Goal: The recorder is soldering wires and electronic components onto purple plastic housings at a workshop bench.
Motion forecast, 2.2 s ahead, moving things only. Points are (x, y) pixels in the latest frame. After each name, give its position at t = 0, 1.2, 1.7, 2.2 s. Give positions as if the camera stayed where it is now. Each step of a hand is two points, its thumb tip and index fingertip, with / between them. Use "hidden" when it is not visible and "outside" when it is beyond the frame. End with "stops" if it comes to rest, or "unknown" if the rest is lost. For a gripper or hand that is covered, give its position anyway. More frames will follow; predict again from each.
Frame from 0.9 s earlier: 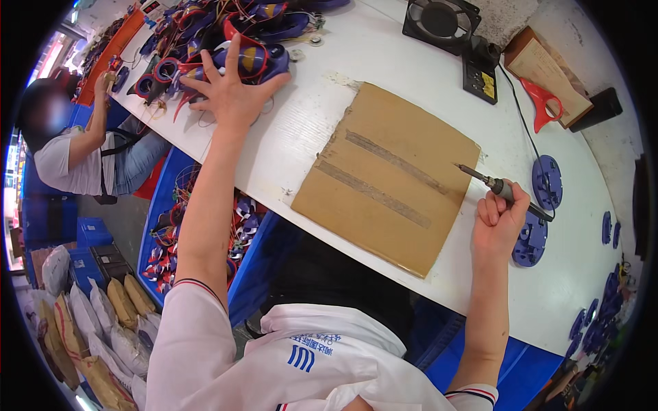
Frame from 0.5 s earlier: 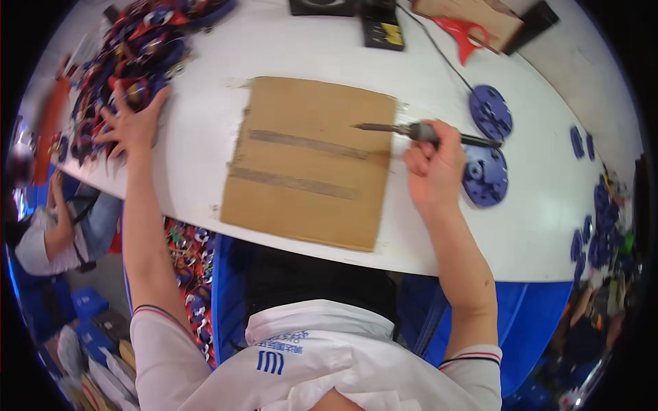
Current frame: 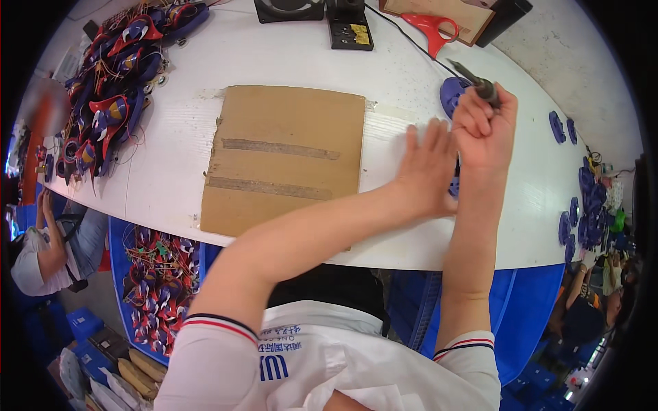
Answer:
soldering iron: (484, 89) (416, 114) (420, 113) (414, 114)
purple oval plastic base housing: (454, 183) (272, 156) stops
left hand: (455, 198)/(445, 137) (140, 208)/(137, 192) (142, 274)/(132, 270) (141, 277)/(139, 278)
right hand: (494, 83)/(484, 92) (426, 106)/(422, 120) (430, 102)/(431, 123) (426, 106)/(421, 120)

